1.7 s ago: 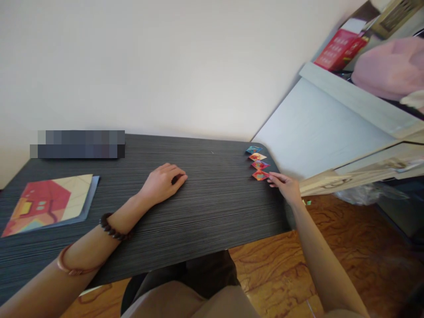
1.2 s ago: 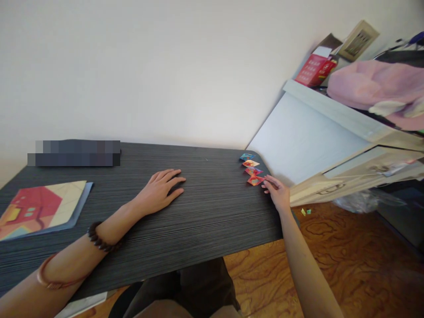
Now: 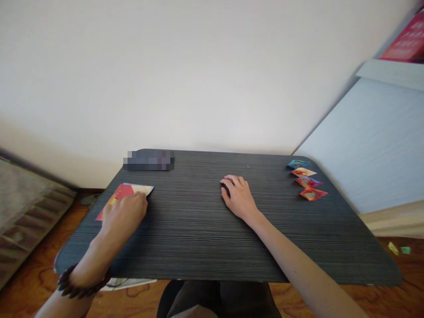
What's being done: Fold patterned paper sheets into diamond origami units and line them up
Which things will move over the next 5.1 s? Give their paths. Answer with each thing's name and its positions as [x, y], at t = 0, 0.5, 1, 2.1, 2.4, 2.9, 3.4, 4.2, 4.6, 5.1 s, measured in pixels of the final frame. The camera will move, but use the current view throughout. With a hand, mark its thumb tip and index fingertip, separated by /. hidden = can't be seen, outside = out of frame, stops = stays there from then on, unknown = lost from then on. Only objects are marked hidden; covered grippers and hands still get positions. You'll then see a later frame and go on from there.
red and cream patterned paper sheet: [126, 198] [140, 189] [185, 177] [223, 183] [228, 178] [231, 178] stops
pale blue lined paper sheet: hidden [135, 204] [140, 196] stops
left hand: [147, 198]/[143, 202] [146, 196]/[143, 188] [191, 189]/[197, 184] [215, 187]/[215, 168] [219, 177]/[212, 161] [223, 180]/[223, 176] [223, 180]/[225, 176] [217, 165]/[225, 178] [222, 176]/[226, 173] [225, 175]/[227, 171]
right hand: [224, 189]/[219, 183] [225, 189]/[221, 183] [229, 185]/[225, 179] [234, 185]/[234, 170] [236, 183]/[234, 183] [239, 182]/[235, 176] [242, 181]/[236, 178] [244, 184]/[232, 178] [249, 178]/[234, 178] [238, 182]/[239, 175]

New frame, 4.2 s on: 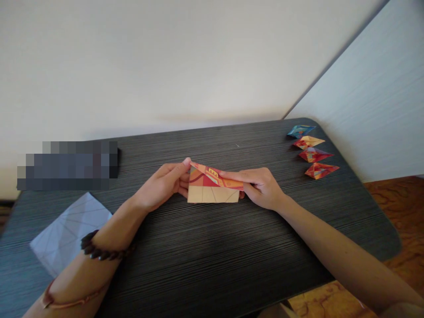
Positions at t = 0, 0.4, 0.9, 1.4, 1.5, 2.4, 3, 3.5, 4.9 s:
red and cream patterned paper sheet: [214, 184] [216, 184] [218, 182] [217, 179] [214, 180] [203, 187] [202, 189] [202, 189] [208, 196]
left hand: [191, 162]/[208, 175] [203, 178]/[210, 167] [208, 176]/[210, 163] [205, 176]/[207, 169] [202, 177]/[204, 170] [190, 181]/[194, 174] [190, 181]/[192, 175] [191, 182]/[192, 176] [199, 194]/[200, 190]
right hand: [239, 180]/[219, 176] [248, 179]/[223, 178] [230, 181]/[228, 166] [229, 180]/[227, 168] [226, 178]/[223, 168] [215, 189]/[216, 175] [215, 192]/[214, 177] [215, 193]/[213, 177] [213, 194]/[210, 189]

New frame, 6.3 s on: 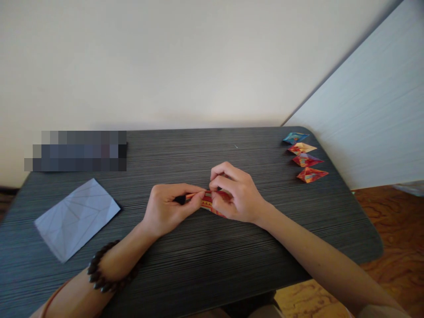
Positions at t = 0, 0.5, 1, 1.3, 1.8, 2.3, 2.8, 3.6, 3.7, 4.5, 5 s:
red and cream patterned paper sheet: [207, 201] [207, 201] [202, 191] [201, 190] [201, 189] [202, 190] [201, 193] [186, 195] [186, 197] [191, 204] [189, 205]
left hand: [202, 195]/[206, 195] [198, 189]/[199, 190] [192, 180]/[193, 181] [192, 178]/[193, 180] [192, 178]/[192, 184] [192, 178]/[194, 184] [195, 181]/[197, 186] [180, 184]/[186, 188] [181, 184]/[186, 190] [188, 192]/[191, 196] [185, 192]/[188, 195]
right hand: [213, 195]/[213, 196] [216, 193]/[215, 196] [213, 184]/[217, 192] [212, 182]/[216, 192] [215, 180]/[217, 195] [216, 178]/[219, 196] [215, 179]/[225, 196] [194, 182]/[206, 195] [196, 183]/[205, 197] [201, 191]/[200, 196] [210, 193]/[213, 198]

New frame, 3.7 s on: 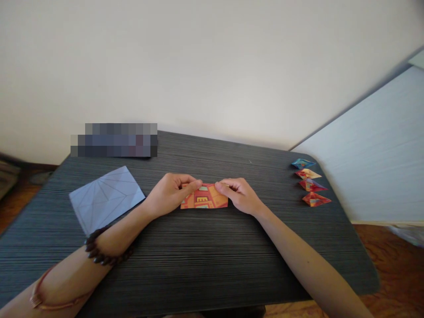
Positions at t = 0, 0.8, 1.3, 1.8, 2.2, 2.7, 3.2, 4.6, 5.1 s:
red and cream patterned paper sheet: [204, 196] [207, 204] [205, 204] [204, 200] [209, 203] [209, 203] [210, 204] [211, 198] [210, 196]
left hand: [203, 184]/[203, 191] [207, 192]/[207, 197] [205, 191]/[204, 196] [203, 189]/[202, 192] [202, 194]/[204, 197] [194, 192]/[198, 194] [190, 191]/[197, 195] [207, 205]/[212, 196] [207, 200]/[212, 188]
right hand: [216, 186]/[221, 200] [217, 194]/[215, 198] [225, 197]/[227, 202] [226, 192]/[219, 194] [218, 195]/[218, 202] [219, 198]/[219, 204] [221, 196]/[222, 204] [219, 186]/[219, 185] [220, 186]/[221, 184]

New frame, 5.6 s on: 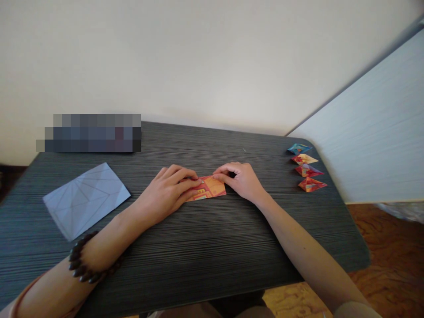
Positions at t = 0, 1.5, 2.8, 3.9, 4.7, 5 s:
red and cream patterned paper sheet: [203, 188] [197, 197] [199, 192] stops
left hand: [196, 192]/[203, 186] [197, 183]/[199, 185] [198, 195]/[204, 183] stops
right hand: [214, 176]/[213, 177] [204, 184]/[204, 185] [209, 187]/[209, 180] [215, 195]/[201, 189] [215, 198]/[200, 191] [215, 200]/[200, 192]

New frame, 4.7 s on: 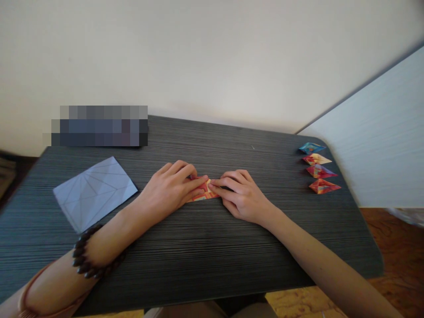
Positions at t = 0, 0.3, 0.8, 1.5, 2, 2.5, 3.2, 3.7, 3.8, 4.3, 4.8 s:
red and cream patterned paper sheet: [203, 190] [203, 190] [207, 189] [205, 188] [205, 188] [205, 188] [206, 178] [209, 176] [208, 176] [213, 178] [209, 171]
left hand: [202, 191]/[207, 180] [201, 192]/[208, 182] [207, 188]/[209, 183] [210, 191]/[209, 181] [210, 189]/[208, 180] [210, 189]/[208, 181] [198, 179]/[200, 170] [201, 190]/[206, 177] [202, 189]/[207, 177] [203, 194]/[212, 178] [204, 192]/[209, 177]
right hand: [222, 197]/[207, 189] [222, 199]/[206, 190] [220, 186]/[213, 187] [226, 191]/[217, 187] [230, 194]/[221, 191] [229, 194]/[221, 191] [208, 212]/[208, 186] [220, 191]/[216, 185] [215, 202]/[212, 185] [214, 203]/[212, 174] [218, 189]/[213, 176]

